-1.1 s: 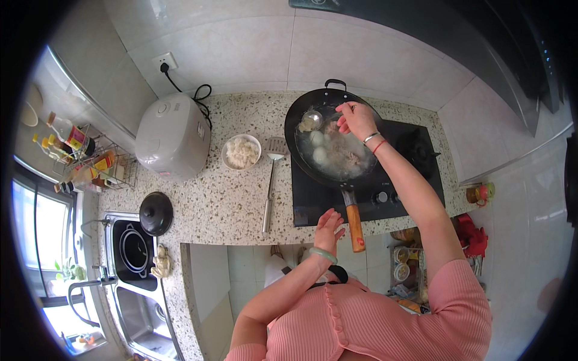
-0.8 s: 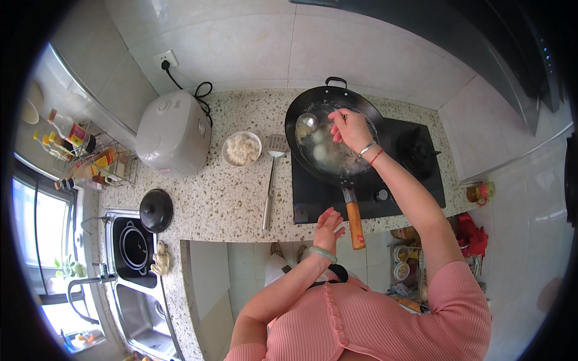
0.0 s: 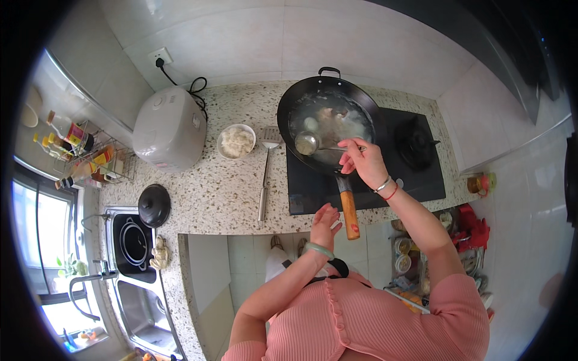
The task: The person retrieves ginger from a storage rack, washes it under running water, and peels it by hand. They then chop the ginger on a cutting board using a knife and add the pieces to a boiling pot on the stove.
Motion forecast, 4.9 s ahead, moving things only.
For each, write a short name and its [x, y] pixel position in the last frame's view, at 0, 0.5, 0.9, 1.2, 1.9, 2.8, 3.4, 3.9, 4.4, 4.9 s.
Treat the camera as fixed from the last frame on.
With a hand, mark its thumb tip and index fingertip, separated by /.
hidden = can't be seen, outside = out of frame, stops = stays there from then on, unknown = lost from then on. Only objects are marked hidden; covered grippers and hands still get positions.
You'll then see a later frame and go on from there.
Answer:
steel ladle: [315, 147] [325, 150] [274, 182] [167, 260] [150, 307] [154, 286] [150, 297] stops
cream dishcloth: [159, 254] [159, 254] [159, 254] [159, 254] [159, 254] [159, 254] [159, 254] [159, 245] [206, 254] [215, 193]
left hand: [330, 208]/[329, 204] [316, 202]/[319, 197] [274, 219]/[281, 209] [204, 267]/[213, 255] [165, 326]/[168, 316] [166, 328]/[168, 318] [164, 318]/[164, 312] [169, 255]/[161, 245] [208, 253]/[204, 244] [233, 195]/[230, 181]
right hand: [349, 143]/[340, 148] [370, 133]/[359, 140] [321, 153]/[312, 162] [177, 244]/[179, 249] [150, 310]/[150, 308] [175, 299]/[174, 297] [152, 305]/[153, 303] [243, 269]/[242, 267] [273, 256]/[271, 256] [302, 250]/[299, 249]

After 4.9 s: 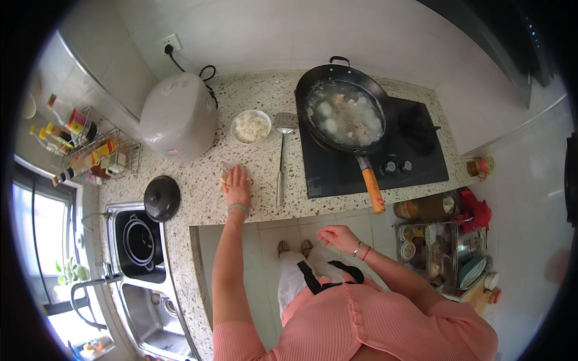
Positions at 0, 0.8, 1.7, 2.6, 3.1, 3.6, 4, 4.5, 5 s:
cream dishcloth: [229, 180] [338, 210] [395, 191] [224, 183] stops
left hand: [247, 183]/[242, 168] [335, 223]/[334, 200] [369, 212]/[365, 207] [209, 188]/[210, 189] [353, 182]/[366, 190] [372, 180]/[378, 190] [372, 182]/[375, 190] [379, 185]/[372, 192] [381, 190]/[375, 197]
right hand: [322, 233]/[318, 233] [327, 209]/[327, 200] [389, 204]/[386, 195] [383, 164]/[393, 167] [384, 160]/[391, 170] [386, 159]/[392, 175] [384, 156]/[387, 173] [366, 174]/[359, 190] [364, 179]/[361, 190]

